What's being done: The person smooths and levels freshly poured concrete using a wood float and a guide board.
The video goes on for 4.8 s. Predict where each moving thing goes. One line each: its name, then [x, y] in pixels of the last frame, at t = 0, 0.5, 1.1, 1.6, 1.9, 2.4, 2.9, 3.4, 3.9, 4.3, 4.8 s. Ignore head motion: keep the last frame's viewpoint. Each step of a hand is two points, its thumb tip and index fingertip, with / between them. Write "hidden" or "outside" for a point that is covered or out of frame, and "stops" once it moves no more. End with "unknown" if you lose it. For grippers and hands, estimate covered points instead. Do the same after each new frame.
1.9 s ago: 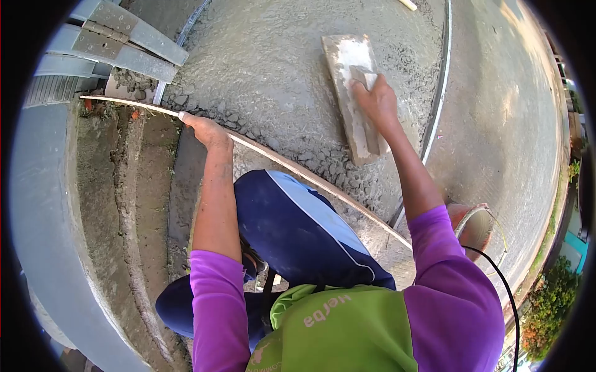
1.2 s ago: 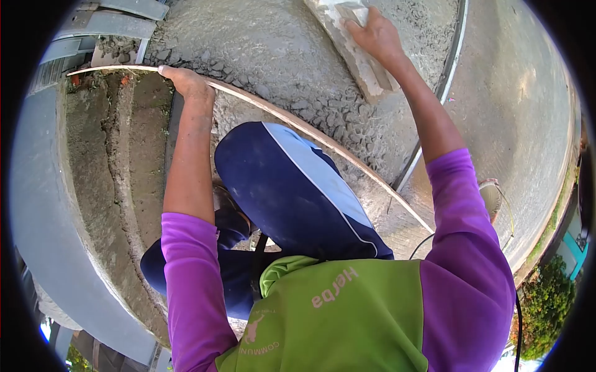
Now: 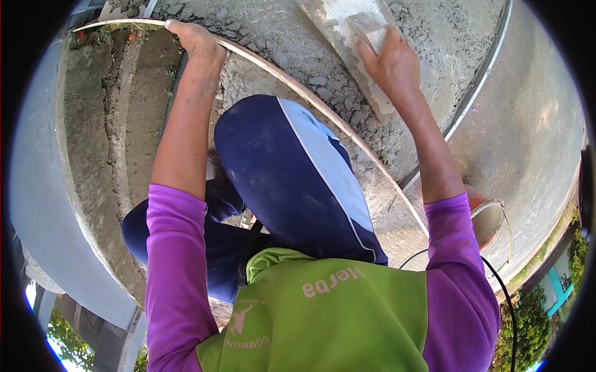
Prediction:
wooden concrete float: [359, 48] [332, 24] [335, 30] [304, 25] [261, 5] [250, 6] outside outside [341, 28] [354, 86] [399, 76]
left hand: [168, 14]/outside [165, 22]/[194, 1] [170, 26]/[201, 24] [169, 26]/[202, 27] [165, 24]/[199, 28] [165, 26]/[208, 23] [166, 26]/[201, 27] [166, 24]/[203, 28] [169, 22]/[194, 18] [169, 18]/[193, 8] [171, 17]/[191, 16]
right hand: [358, 45]/[383, 44] [313, 0]/outside [327, 26]/[358, 17] [296, 22]/[322, 13] outside outside outside outside [329, 9]/[360, 8] [352, 98]/[376, 92] [394, 57]/[414, 69]

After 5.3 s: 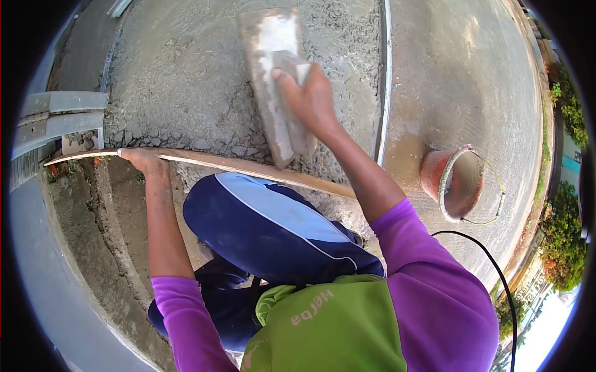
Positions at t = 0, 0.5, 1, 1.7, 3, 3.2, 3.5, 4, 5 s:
wooden concrete float: [279, 86] [346, 88] [222, 58] [326, 44] [266, 56] [325, 81] [338, 53] [308, 52] [354, 46]
right hand: [280, 77]/[301, 80] [353, 68]/[360, 81] [210, 36]/[237, 28] [323, 20]/[338, 31] [261, 32]/[282, 30] [326, 62]/[343, 69] [336, 27]/[353, 37] [307, 29]/[326, 35] [354, 25]/[368, 35]

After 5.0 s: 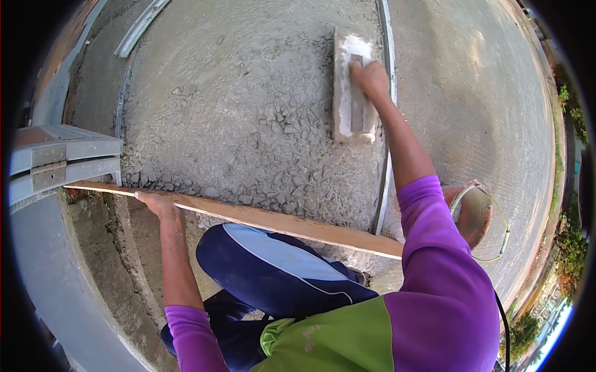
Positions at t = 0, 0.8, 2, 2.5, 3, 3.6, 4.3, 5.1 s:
wooden concrete float: [355, 87] [321, 76] [361, 155] [328, 137] [344, 165] [322, 141] [269, 98] [273, 136]
right hand: [353, 65]/[369, 74] [317, 52]/[330, 61] [360, 140]/[378, 144] [326, 104]/[342, 111] [345, 147]/[362, 152] [318, 115]/[340, 117] [263, 70]/[284, 69] [253, 106]/[274, 96]

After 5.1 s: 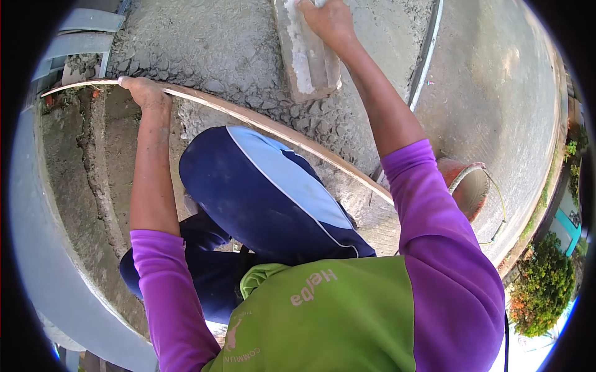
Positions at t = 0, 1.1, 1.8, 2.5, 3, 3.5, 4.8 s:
wooden concrete float: [307, 42] [396, 46] [398, 52] [408, 32] outside [347, 18] [316, 1]
right hand: [300, 3]/[321, 5] [402, 28]/[418, 42] [411, 32]/[414, 50] [418, 14]/[424, 31] outside outside/[369, 9] outside

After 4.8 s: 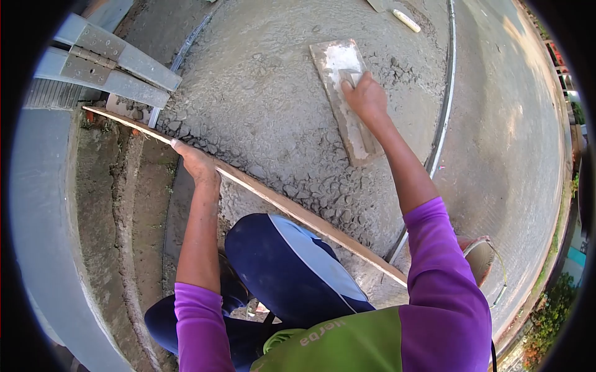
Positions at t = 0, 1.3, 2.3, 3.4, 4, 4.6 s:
wooden concrete float: [348, 100] [355, 103] [316, 84] [295, 147] [272, 130] [273, 137]
right hand: [346, 83]/[369, 80] [349, 81]/[369, 80] [306, 63]/[326, 56] [295, 143]/[313, 125] [265, 122]/[285, 104] [268, 129]/[285, 114]

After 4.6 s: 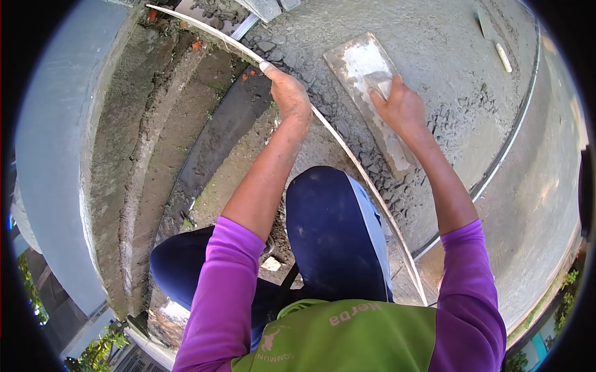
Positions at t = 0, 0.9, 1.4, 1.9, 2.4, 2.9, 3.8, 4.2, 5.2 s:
wooden concrete float: [374, 102] [408, 79] [376, 92] [346, 74] [351, 92] [348, 95] [332, 76] [322, 69] [347, 83]
right hand: [374, 92]/[393, 86] [406, 58]/[426, 61] [375, 81]/[395, 73] [340, 60]/[360, 54] [350, 84]/[367, 76] [342, 92]/[360, 83] [329, 71]/[348, 59] [316, 57]/[332, 47] [344, 75]/[364, 67]

